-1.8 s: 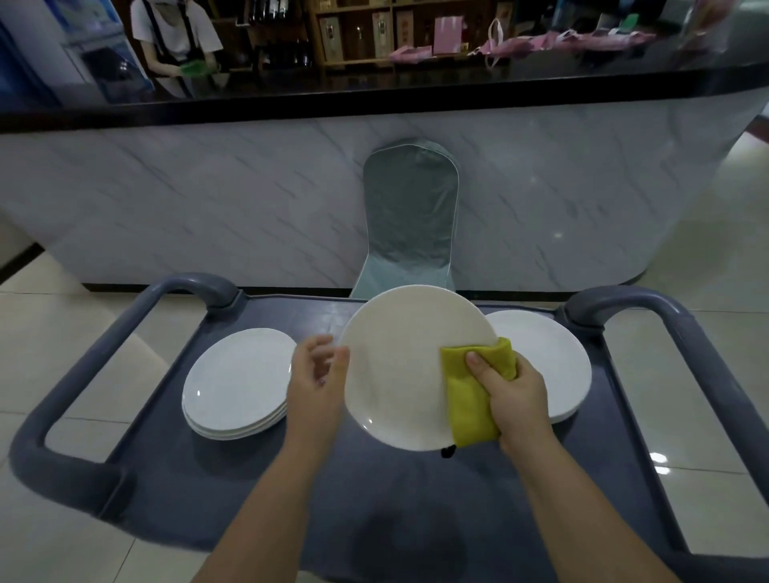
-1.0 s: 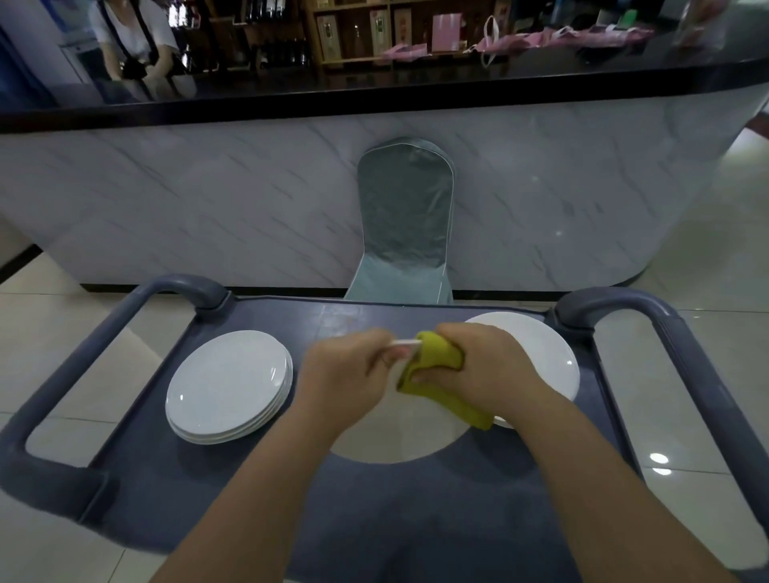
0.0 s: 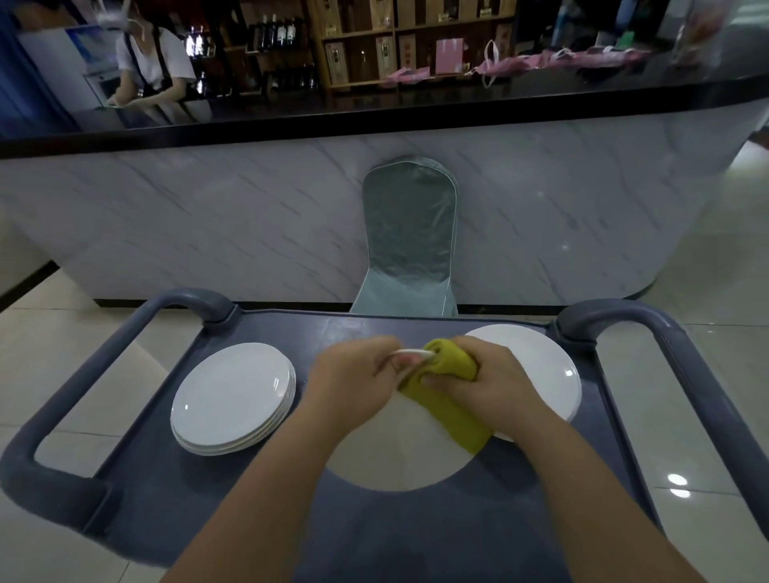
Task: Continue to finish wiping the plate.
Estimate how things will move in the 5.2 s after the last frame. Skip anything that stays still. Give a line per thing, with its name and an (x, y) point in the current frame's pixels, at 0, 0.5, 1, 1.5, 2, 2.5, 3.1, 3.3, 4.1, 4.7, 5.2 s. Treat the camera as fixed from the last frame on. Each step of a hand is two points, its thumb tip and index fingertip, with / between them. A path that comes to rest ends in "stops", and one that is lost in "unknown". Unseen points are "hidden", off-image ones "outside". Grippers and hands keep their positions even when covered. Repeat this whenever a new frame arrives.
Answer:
white round plate: (402, 423) (407, 362) (401, 393) (411, 377) (403, 369) (391, 360) (360, 370) (345, 380) (347, 383) (378, 419) (386, 436)
yellow and black cloth: (445, 388) (467, 372) (468, 405) (476, 406) (463, 353) (442, 378) (425, 323) (355, 378) (352, 383) (417, 394) (423, 384)
left hand: (410, 349)/(388, 363) (331, 323)/(346, 340) (374, 318)/(371, 319) (351, 312)/(345, 354) (372, 295)/(359, 327) (328, 345)/(361, 363) (326, 393)/(322, 359) (322, 406)/(316, 366) (335, 418)/(319, 379) (355, 458)/(347, 415) (368, 483)/(355, 439)
right hand: (420, 374)/(435, 367) (452, 340)/(463, 335) (450, 376)/(455, 366) (459, 369)/(468, 361) (441, 331)/(459, 316) (435, 372)/(437, 357) (406, 323)/(424, 289) (351, 409)/(338, 341) (355, 423)/(340, 383) (415, 422)/(410, 389) (422, 398)/(420, 370)

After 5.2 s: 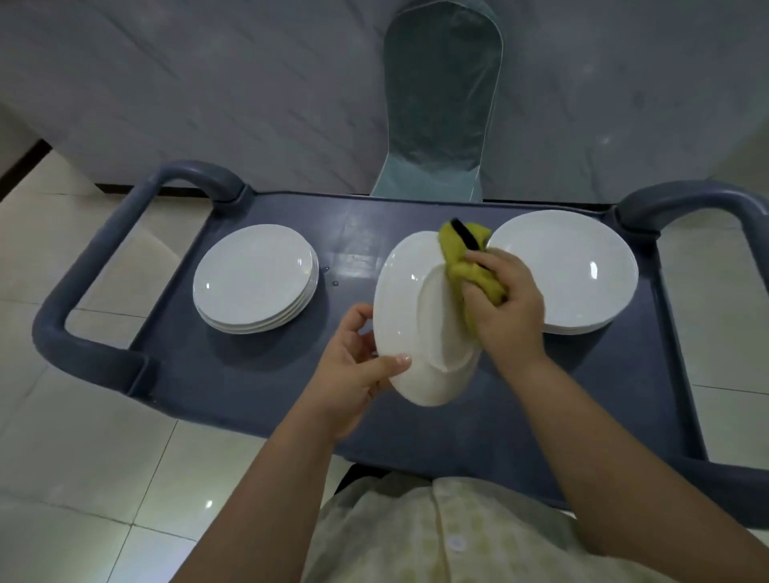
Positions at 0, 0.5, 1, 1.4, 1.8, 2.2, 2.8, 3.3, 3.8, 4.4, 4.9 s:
white round plate: (429, 319) (402, 314) (412, 311) (402, 307) (372, 285) (360, 287) (402, 316) (390, 321) (398, 296) (377, 302) (447, 239)
yellow and black cloth: (470, 267) (374, 271) (356, 275) (471, 282) (441, 302) (439, 302) (446, 238) (405, 248) (417, 342) (435, 312) (514, 312)
left hand: (409, 363)/(395, 320) (387, 344)/(371, 295) (386, 342)/(369, 292) (374, 338)/(352, 294) (357, 311)/(333, 276) (332, 312)/(318, 278) (368, 364)/(359, 307) (351, 353)/(337, 309) (365, 312)/(346, 274) (337, 336)/(328, 288) (415, 245)/(418, 199)
right hand: (466, 282)/(467, 251) (376, 305)/(361, 281) (362, 311)/(347, 296) (463, 266)/(457, 253) (436, 329)/(428, 308) (439, 331)/(428, 309) (439, 244)/(431, 221) (401, 245)/(381, 229) (415, 377)/(402, 358) (438, 336)/(423, 319) (521, 326)/(506, 307)

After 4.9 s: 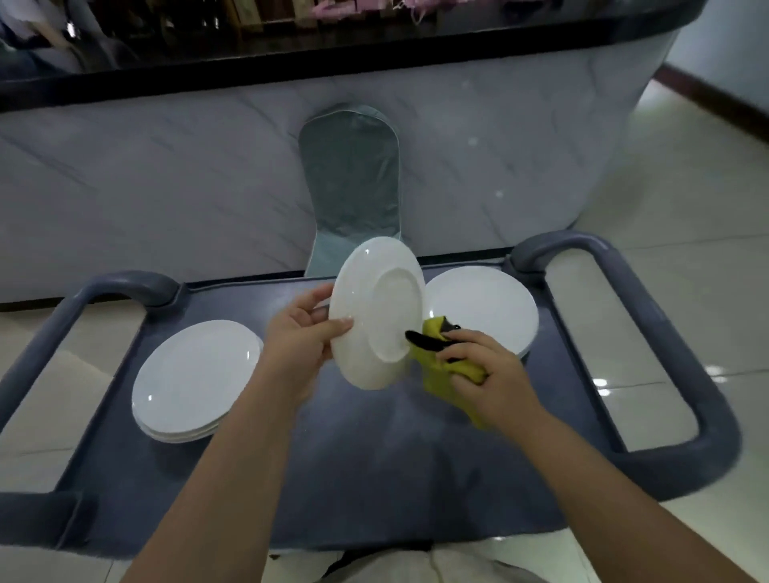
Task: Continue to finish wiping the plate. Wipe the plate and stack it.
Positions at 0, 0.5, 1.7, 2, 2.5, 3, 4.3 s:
white round plate: (377, 313) (472, 273) (469, 314) stops
yellow and black cloth: (445, 362) (577, 343) (266, 372) (268, 385) (269, 397) (266, 383) (229, 301)
white round plate: (197, 376) (197, 376) (197, 376) (197, 376) (210, 376) (198, 373) (236, 356)
left hand: (351, 322)/(347, 285) (466, 299)/(507, 273) (235, 430)/(232, 405) (232, 416)/(234, 412) (155, 388)/(129, 399) (134, 380)/(137, 373) (168, 373)/(188, 345)
right hand: (453, 373)/(438, 359) (578, 342)/(573, 322) (269, 375)/(252, 363) (275, 384)/(254, 372) (275, 396)/(255, 385) (272, 381)/(251, 370) (218, 330)/(228, 292)

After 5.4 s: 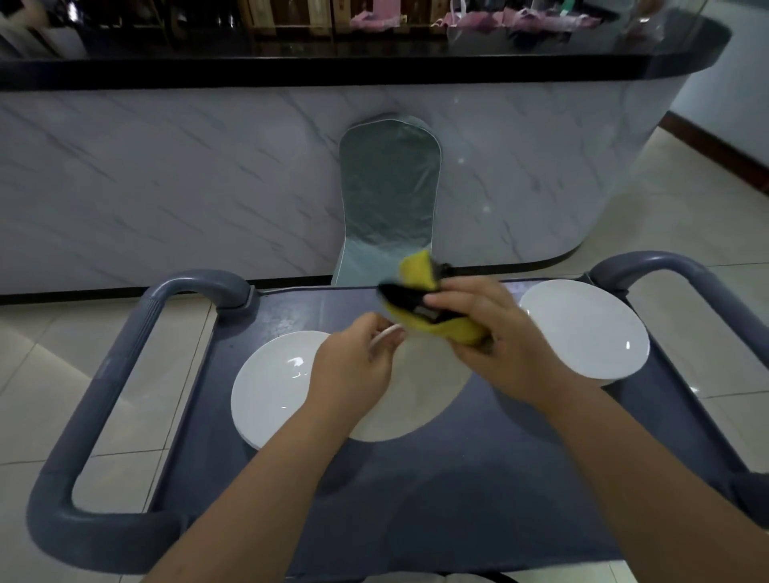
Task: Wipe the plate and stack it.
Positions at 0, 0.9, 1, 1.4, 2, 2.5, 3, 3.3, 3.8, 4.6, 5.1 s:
yellow and black cloth: (427, 304) (468, 321) (449, 313) (458, 320) (482, 374) (488, 356) (488, 359) (469, 361) (512, 400) (524, 393) (523, 365)
white round plate: (408, 379) (400, 358) (396, 353) (401, 358) (412, 392) (419, 385) (416, 384) (410, 398) (457, 351) (439, 380) (442, 363)
left hand: (393, 327)/(389, 331) (372, 316)/(355, 332) (391, 311)/(372, 315) (396, 308)/(378, 313) (382, 332)/(383, 332) (385, 318)/(391, 339) (383, 322)/(389, 337) (409, 344)/(394, 359) (378, 349)/(389, 365) (394, 320)/(403, 331) (388, 308)/(376, 357)
right hand: (450, 333)/(432, 295) (440, 323)/(451, 302) (424, 321)/(433, 295) (434, 324)/(441, 300) (457, 359)/(474, 349) (459, 348)/(474, 336) (463, 349)/(476, 340) (439, 365)/(448, 340) (508, 359)/(523, 350) (493, 360)/(502, 348) (499, 338)/(513, 318)

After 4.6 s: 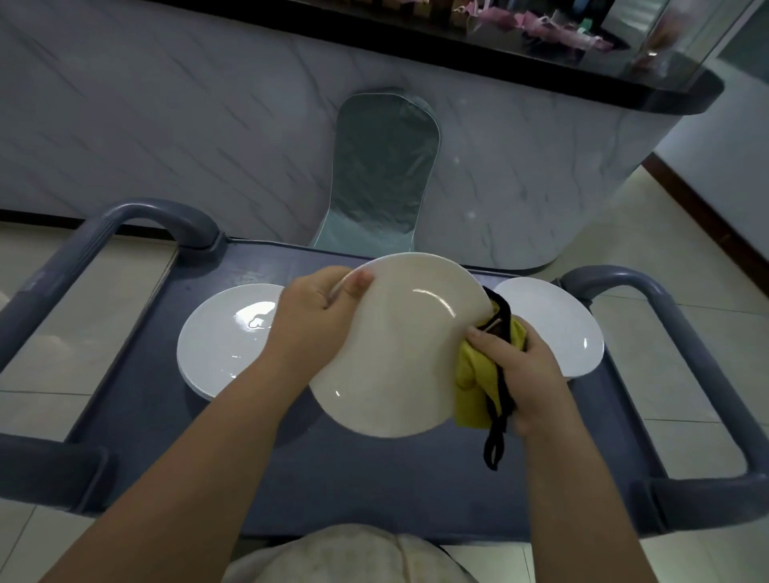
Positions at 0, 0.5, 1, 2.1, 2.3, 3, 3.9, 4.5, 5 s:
yellow and black cloth: (487, 369) (491, 341) (485, 377) (426, 355) (472, 357) (520, 316) (483, 291) (467, 285) (470, 350)
white round plate: (404, 345) (411, 329) (415, 361) (397, 275) (432, 302) (403, 277) (451, 291) (460, 303) (481, 325)
left hand: (370, 269)/(376, 286) (365, 259)/(344, 308) (390, 285)/(396, 293) (307, 262)/(332, 263) (352, 322)/(363, 323) (378, 297)/(373, 278) (428, 299)/(421, 292) (431, 325)/(441, 311) (453, 339)/(442, 324)
right hand: (462, 332)/(473, 322) (472, 311)/(490, 293) (478, 347)/(489, 341) (437, 314)/(448, 314) (478, 323)/(497, 319) (502, 303)/(520, 289) (484, 288)/(486, 252) (457, 299)/(464, 250) (471, 383)/(468, 336)

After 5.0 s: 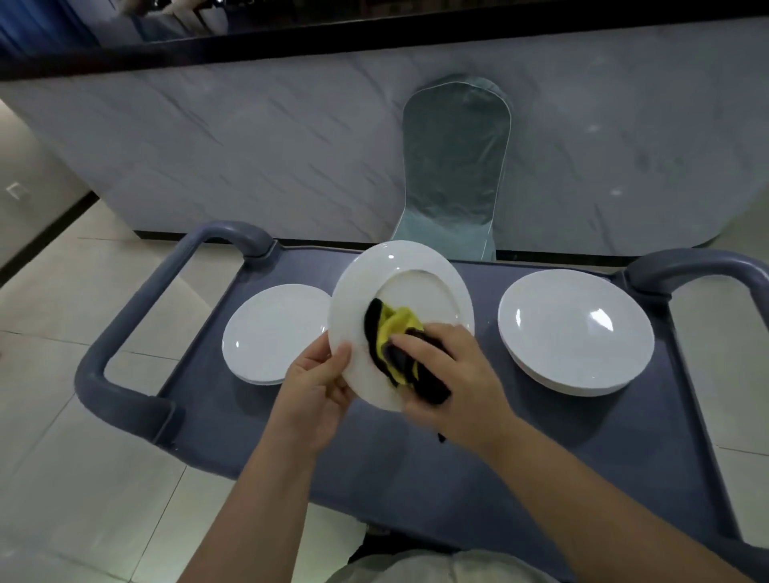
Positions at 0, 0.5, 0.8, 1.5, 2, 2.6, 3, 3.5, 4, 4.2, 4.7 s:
yellow and black cloth: (402, 349) (467, 318) (400, 319) (473, 287) (495, 348) (421, 354) (469, 251) (492, 310) (509, 324) (441, 288) (489, 329)
white round plate: (400, 325) (406, 314) (425, 323) (415, 337) (406, 307) (413, 292) (431, 331) (404, 303) (444, 323) (439, 301) (486, 295)
left hand: (355, 337)/(366, 322) (376, 344)/(381, 317) (393, 349)/(404, 322) (373, 354)/(383, 322) (378, 327)/(377, 301) (377, 318)/(379, 299) (406, 365)/(413, 327) (373, 330)/(374, 297) (422, 362)/(423, 323) (411, 335)/(418, 301) (456, 324)/(467, 290)
right hand: (403, 381)/(398, 335) (460, 337)/(458, 295) (408, 345)/(388, 304) (462, 267)/(459, 245) (482, 354)/(491, 316) (415, 387)/(412, 342) (458, 262)/(454, 219) (476, 291)/(475, 271) (496, 323)/(502, 285) (433, 308)/(432, 266) (476, 350)/(482, 305)

